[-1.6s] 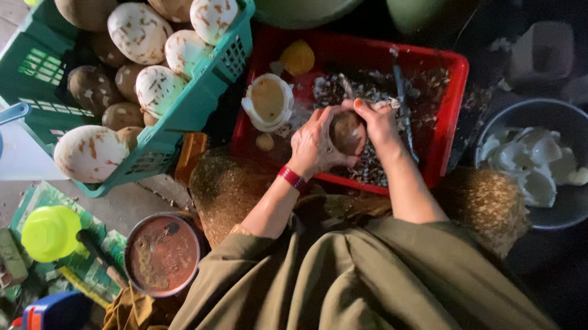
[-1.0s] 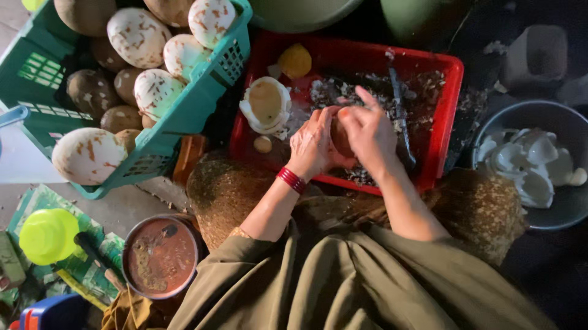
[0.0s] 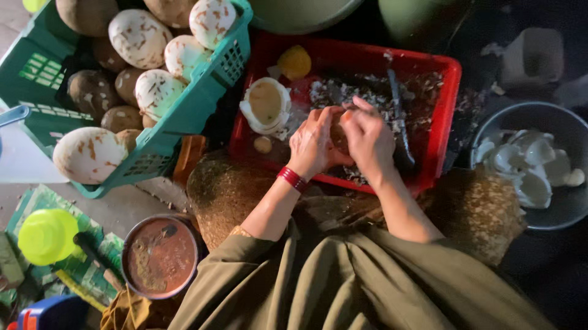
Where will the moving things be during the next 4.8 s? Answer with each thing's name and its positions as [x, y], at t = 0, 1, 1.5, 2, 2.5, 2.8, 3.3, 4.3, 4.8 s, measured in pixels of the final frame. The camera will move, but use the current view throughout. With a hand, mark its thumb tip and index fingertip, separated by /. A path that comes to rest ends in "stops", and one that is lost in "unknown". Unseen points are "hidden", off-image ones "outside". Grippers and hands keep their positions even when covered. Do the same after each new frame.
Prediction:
metal peeler with dark handle: [349, 105] [332, 110] [334, 112] [324, 119] [319, 128] [340, 96] [342, 98] [345, 102] [350, 98]
left hand: [350, 159]/[339, 111] [349, 159]/[332, 112] [344, 154]/[328, 104] [332, 130]/[329, 103] [349, 141]/[341, 105] [345, 165]/[335, 115] [346, 156]/[343, 111] [346, 159]/[336, 108] [352, 159]/[339, 107]
right hand: [346, 114]/[343, 107] [342, 119]/[340, 109] [349, 120]/[346, 111] [347, 122]/[348, 120] [340, 127]/[342, 118] [343, 113]/[339, 115] [354, 116]/[337, 117] [348, 113]/[344, 109] [353, 111]/[343, 114]

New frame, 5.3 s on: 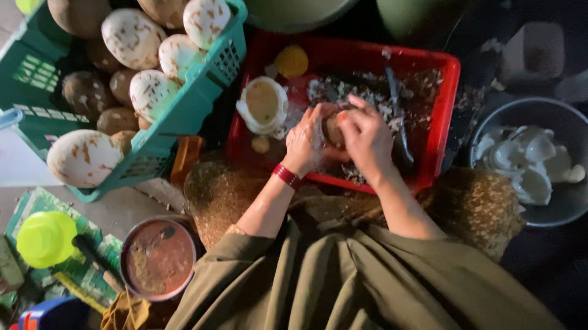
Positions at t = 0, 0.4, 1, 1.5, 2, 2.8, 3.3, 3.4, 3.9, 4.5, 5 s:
metal peeler with dark handle: [341, 105] hidden hidden hidden [344, 97] [324, 125] [340, 97] [342, 92] [342, 96] hidden hidden
right hand: [344, 115]/[345, 112] [342, 126]/[337, 128] [347, 120]/[342, 122] [348, 113]/[346, 128] [349, 112]/[343, 107] [348, 124]/[347, 117] [346, 117]/[344, 116] [343, 109]/[332, 111] [341, 112]/[333, 114] [350, 122]/[347, 124] [349, 122]/[350, 113]

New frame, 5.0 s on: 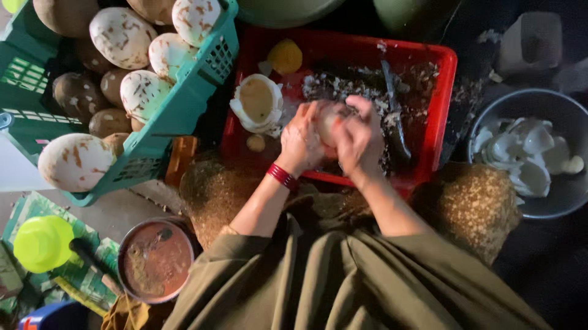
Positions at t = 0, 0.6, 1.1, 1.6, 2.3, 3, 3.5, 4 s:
metal peeler with dark handle: hidden [362, 87] [343, 93] [341, 92] [335, 98] [340, 99] hidden hidden
left hand: [336, 149]/[327, 106] [343, 157]/[312, 102] [345, 154]/[331, 100] [342, 147]/[334, 106] [344, 145]/[335, 102] [338, 151]/[330, 106] [337, 156]/[330, 107] [336, 153]/[334, 103]
right hand: [345, 118]/[346, 109] [363, 108]/[356, 101] [353, 114]/[338, 112] [336, 113]/[333, 115] [341, 113]/[337, 110] [341, 113]/[334, 120] [351, 113]/[345, 113] [352, 111]/[340, 118]

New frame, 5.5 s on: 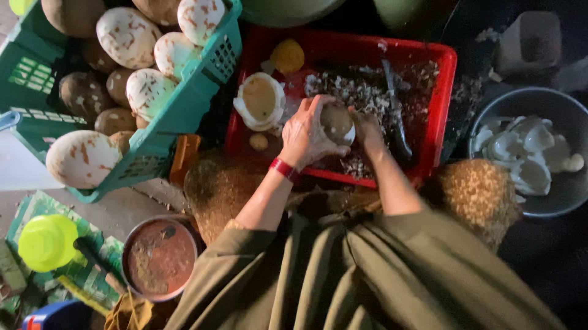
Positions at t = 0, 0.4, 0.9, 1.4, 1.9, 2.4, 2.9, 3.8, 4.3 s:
left hand: [341, 148]/[330, 101] [343, 151]/[330, 100] [343, 153]/[332, 102] [342, 154]/[328, 97] [338, 151]/[337, 99] [321, 129]/[316, 95] [340, 151]/[328, 103] [336, 152]/[336, 105] [339, 151]/[313, 98]
right hand: [347, 111]/[342, 118] [349, 114]/[344, 126] [348, 114]/[345, 120] [346, 102]/[343, 108] [349, 105]/[340, 115] [343, 103]/[334, 107] [345, 106]/[338, 112] [346, 105]/[330, 111] [343, 107]/[333, 110]

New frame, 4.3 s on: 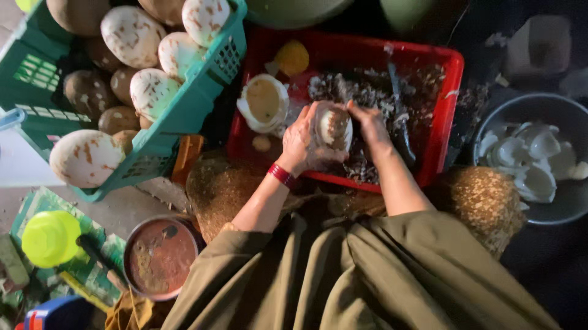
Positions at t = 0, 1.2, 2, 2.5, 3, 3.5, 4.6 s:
metal peeler with dark handle: [343, 92] hidden [357, 91] [363, 106] [362, 95] [361, 84] [353, 89]
left hand: [342, 154]/[316, 100] [343, 155]/[328, 103] [337, 159]/[341, 106] [345, 133]/[334, 100] [337, 131]/[330, 100] [348, 145]/[319, 101] [341, 145]/[320, 99]
right hand: [346, 110]/[336, 113] [347, 116]/[346, 120] [358, 108]/[346, 110] [352, 112]/[346, 108] [345, 118]/[349, 108] [361, 100]/[355, 94] [361, 106]/[356, 109]

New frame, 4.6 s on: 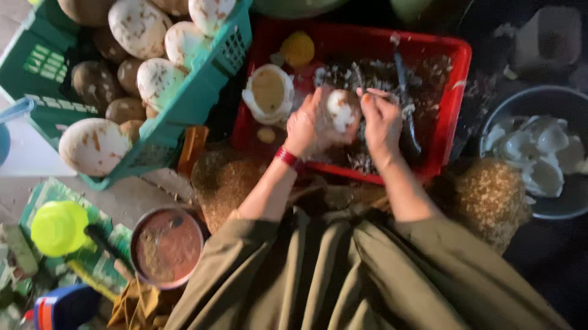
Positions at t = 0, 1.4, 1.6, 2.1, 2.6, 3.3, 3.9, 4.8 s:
metal peeler with dark handle: [358, 81] [348, 75] [364, 80] [360, 92] [350, 92] [359, 79] [352, 73] [361, 87]
left hand: [346, 136]/[326, 90] [326, 114]/[336, 83] [335, 146]/[332, 97] [351, 131]/[325, 82] [352, 135]/[335, 85] [353, 146]/[325, 90] [350, 145]/[337, 99] [353, 140]/[345, 94]
right hand: [367, 97]/[362, 100] [356, 92]/[354, 96] [367, 96]/[354, 95] [360, 100]/[355, 96] [348, 104]/[352, 97] [366, 100]/[354, 97] [352, 97]/[344, 93] [353, 101]/[352, 94]

